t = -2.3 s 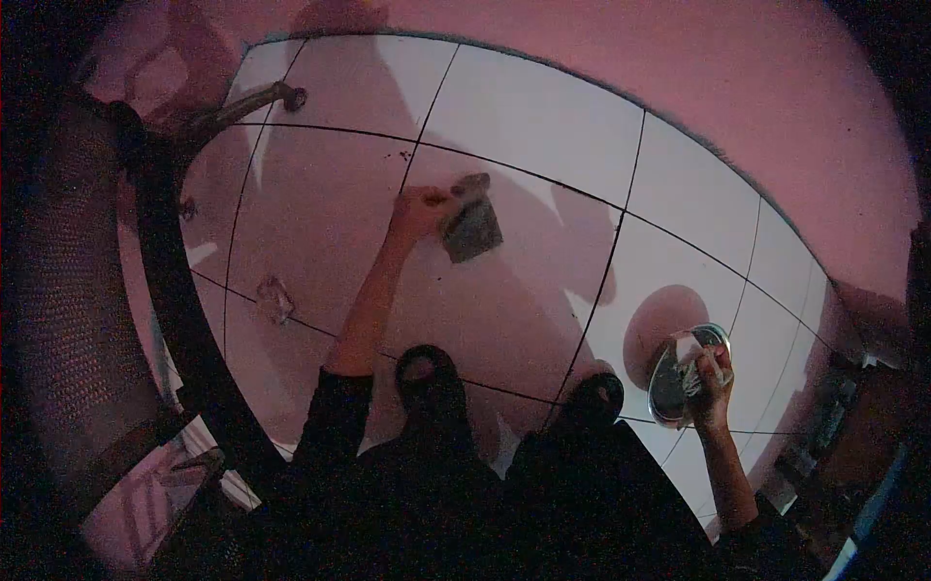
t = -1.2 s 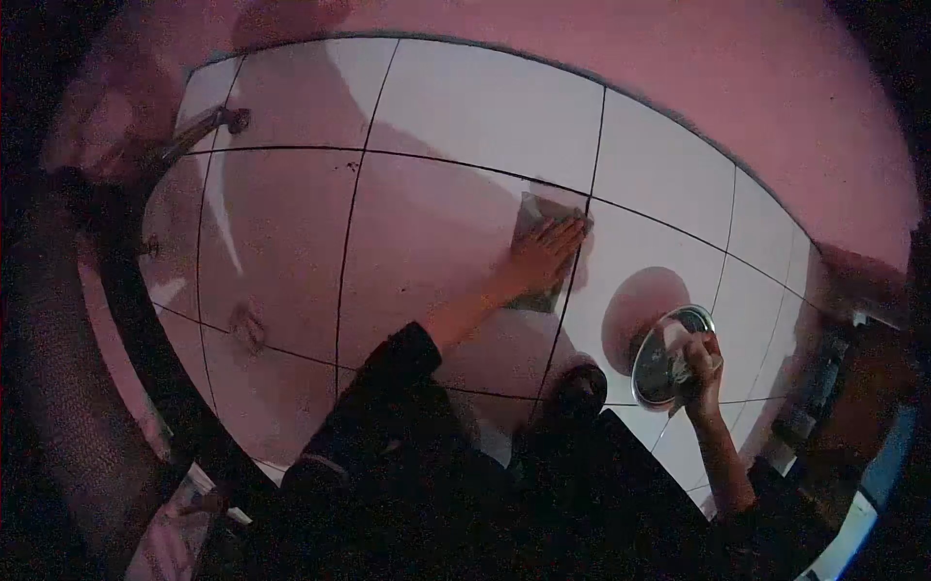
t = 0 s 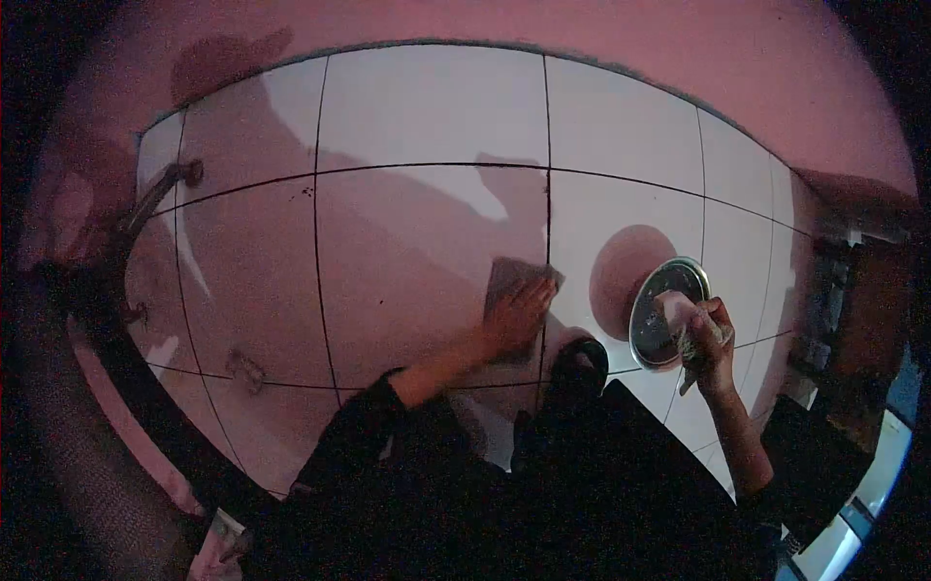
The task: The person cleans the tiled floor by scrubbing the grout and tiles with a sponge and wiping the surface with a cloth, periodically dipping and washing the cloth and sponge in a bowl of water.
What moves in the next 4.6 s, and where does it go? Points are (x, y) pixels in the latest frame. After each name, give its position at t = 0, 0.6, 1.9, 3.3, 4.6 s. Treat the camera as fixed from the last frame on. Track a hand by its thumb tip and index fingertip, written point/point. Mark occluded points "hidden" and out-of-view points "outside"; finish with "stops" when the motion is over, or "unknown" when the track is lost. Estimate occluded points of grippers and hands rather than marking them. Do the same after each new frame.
gray folded cloth: (521, 305) (402, 262) (353, 276) hidden hidden
pink and white sponge: (687, 321) (619, 293) (450, 190) (497, 182) (503, 180)
left hand: (538, 322)/(552, 287) (427, 243)/(400, 214) (376, 256)/(338, 236) unknown
right hand: (698, 313)/(698, 309) (616, 296)/(626, 277) (446, 201)/(454, 182) (483, 182)/(503, 174) (496, 189)/(512, 176)

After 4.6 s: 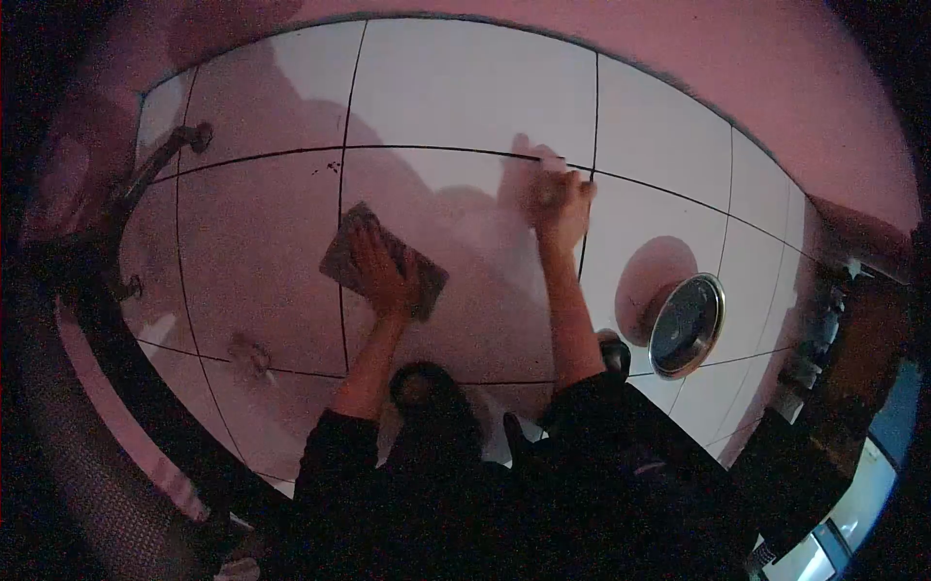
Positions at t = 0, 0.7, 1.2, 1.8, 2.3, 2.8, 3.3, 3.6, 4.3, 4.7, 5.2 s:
pink and white sponge: (550, 177) (576, 181) (593, 189) (583, 193) (564, 221) (573, 223) (579, 214) (562, 213) (541, 180) (526, 185) (530, 204)
right hand: (540, 186)/(559, 174) (563, 179)/(589, 176) (574, 187)/(597, 185) (566, 202)/(589, 192) (556, 226)/(575, 220) (560, 225)/(585, 215) (567, 216)/(589, 209) (553, 209)/(574, 201) (529, 185)/(550, 174) (516, 183)/(535, 167) (518, 199)/(538, 182)

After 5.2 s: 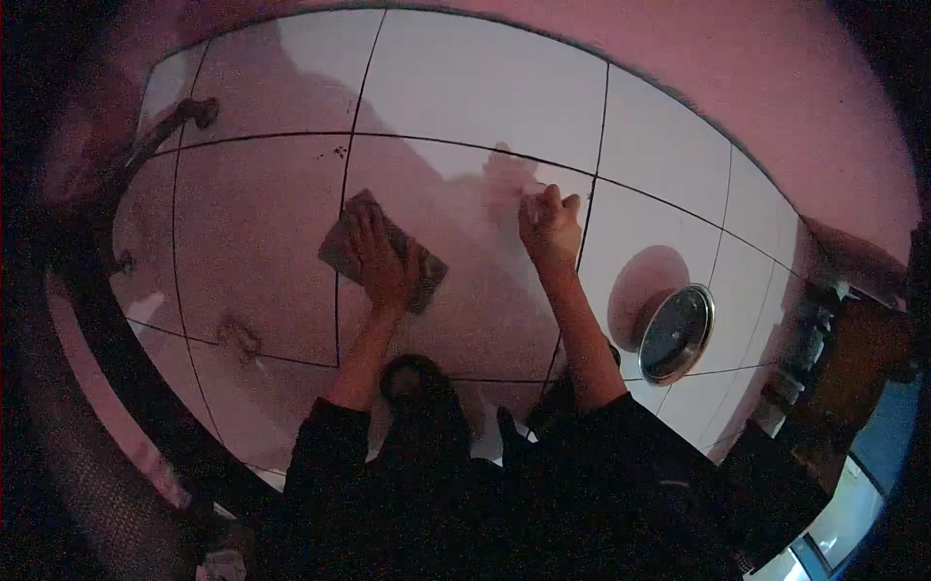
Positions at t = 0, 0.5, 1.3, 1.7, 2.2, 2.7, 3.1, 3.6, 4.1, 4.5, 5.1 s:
pink and white sponge: (532, 203) (536, 193) (509, 183) (498, 188) (479, 186) (458, 194) (451, 202) (451, 195) (454, 199) (451, 200) (435, 211)
right hand: (521, 198)/(542, 183) (526, 190)/(548, 181) (497, 188)/(517, 176) (485, 188)/(506, 170) (464, 188)/(485, 169) (452, 201)/(469, 177) (448, 208)/(462, 185) (446, 198)/(463, 177) (445, 198)/(465, 179) (443, 204)/(465, 183) (426, 215)/(441, 188)

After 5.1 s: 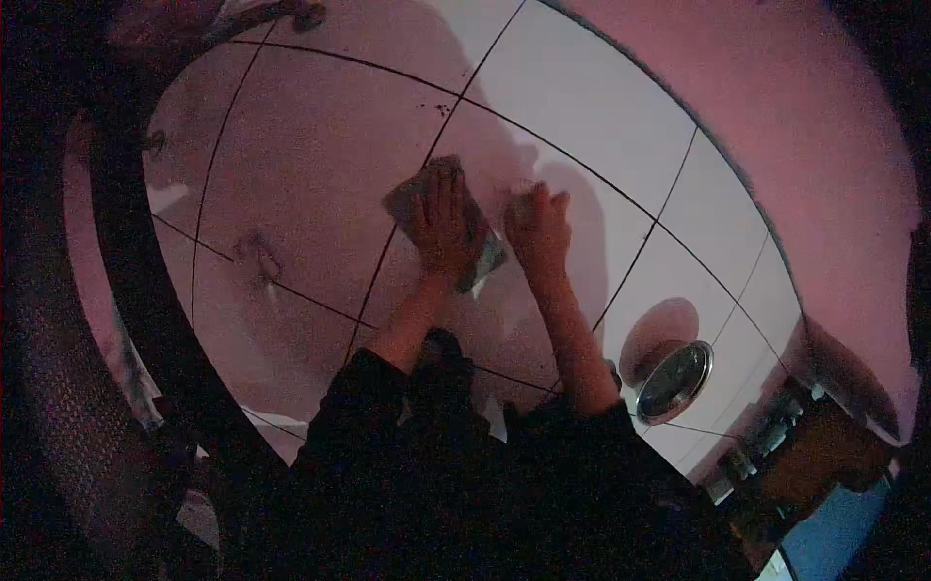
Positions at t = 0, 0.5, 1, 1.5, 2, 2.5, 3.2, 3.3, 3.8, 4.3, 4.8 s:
gray folded cloth: (444, 222) (442, 224) (443, 223) (444, 223) (443, 222) (439, 223) (434, 225) (434, 225) (445, 156) (566, 204) (611, 242)
pink and white sponge: (521, 200) (515, 208) (509, 205) (512, 202) (517, 189) (508, 206) (480, 140) (477, 135) (596, 292) (636, 302) (654, 324)
right hand: (511, 201)/(533, 182) (505, 209)/(528, 202) (497, 208)/(524, 196) (501, 201)/(525, 189) (509, 186)/(529, 175) (498, 211)/(520, 188) (472, 140)/(491, 119) (471, 132)/(490, 109) (583, 287)/(601, 291) (626, 297)/(643, 304) (647, 318)/(659, 325)

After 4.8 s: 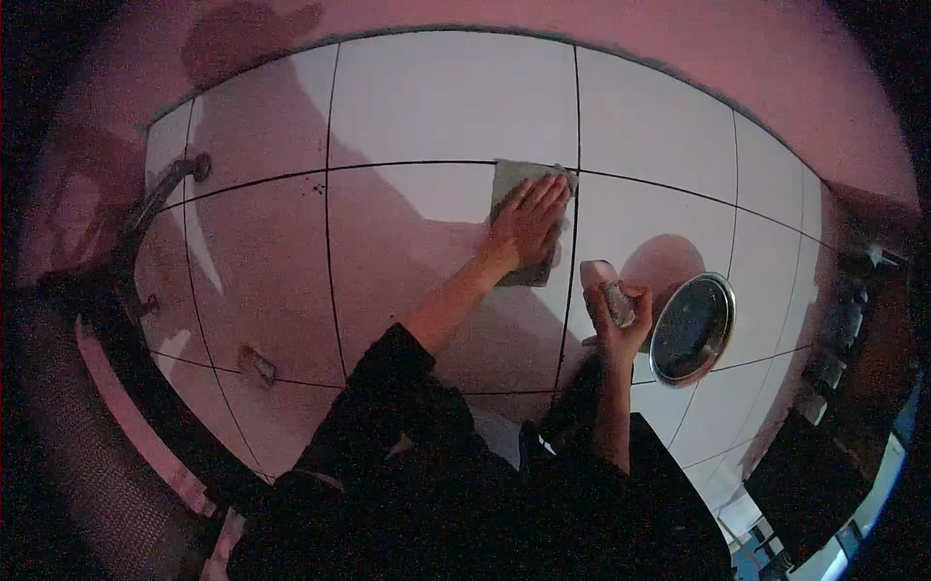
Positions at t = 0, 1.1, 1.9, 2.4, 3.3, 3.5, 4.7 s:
gray folded cloth: (529, 221) (556, 216) (521, 220) (405, 228) (535, 268) (504, 312) (499, 317)
pink and white sponge: (607, 290) (613, 294) (593, 281) (598, 192) (616, 244) (593, 213) (589, 193)
left hand: (560, 225)/(568, 185) (577, 217)/(586, 176) (540, 206)/(540, 165) (418, 202)/(390, 171) (558, 266)/(577, 234) (520, 313)/(537, 279) (508, 321)/(528, 281)
right hand: (594, 288)/(616, 287) (601, 290)/(625, 289) (576, 279)/(605, 279) (583, 181)/(608, 185) (604, 243)/(628, 240) (580, 216)/(606, 207) (582, 199)/(601, 182)

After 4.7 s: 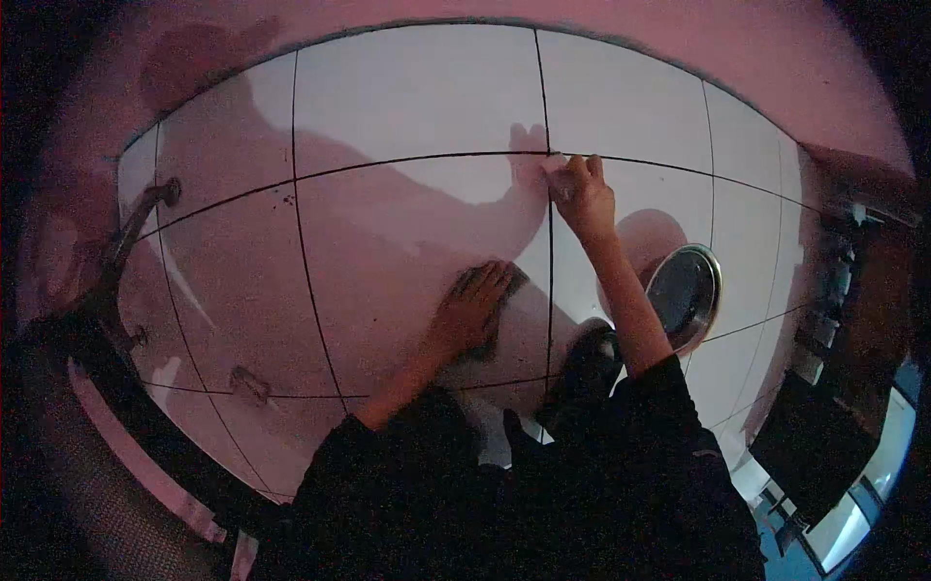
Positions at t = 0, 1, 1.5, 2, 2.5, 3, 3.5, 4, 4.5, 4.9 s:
gray folded cloth: (482, 308) (482, 308) (495, 200) (518, 243) (519, 298) (499, 273) (524, 216) (518, 324) stops
pink and white sponge: (560, 174) (558, 198) (624, 236) (588, 183) (563, 175) (562, 182) (617, 252) (562, 232) (560, 240) (560, 245)
left hand: (492, 311)/(507, 269) (493, 309)/(507, 270) (517, 187)/(520, 148) (534, 237)/(552, 207) (528, 300)/(553, 268) (516, 274)/(522, 235) (543, 215)/(558, 178) (523, 330)/(549, 304) stops
right hand: (553, 182)/(571, 163) (553, 205)/(571, 190) (611, 228)/(633, 232) (576, 186)/(598, 177) (556, 180)/(567, 170) (555, 189)/(571, 173) (603, 247)/(626, 250) (557, 247)/(567, 228) (556, 246)/(569, 232) (554, 251)/(566, 239)

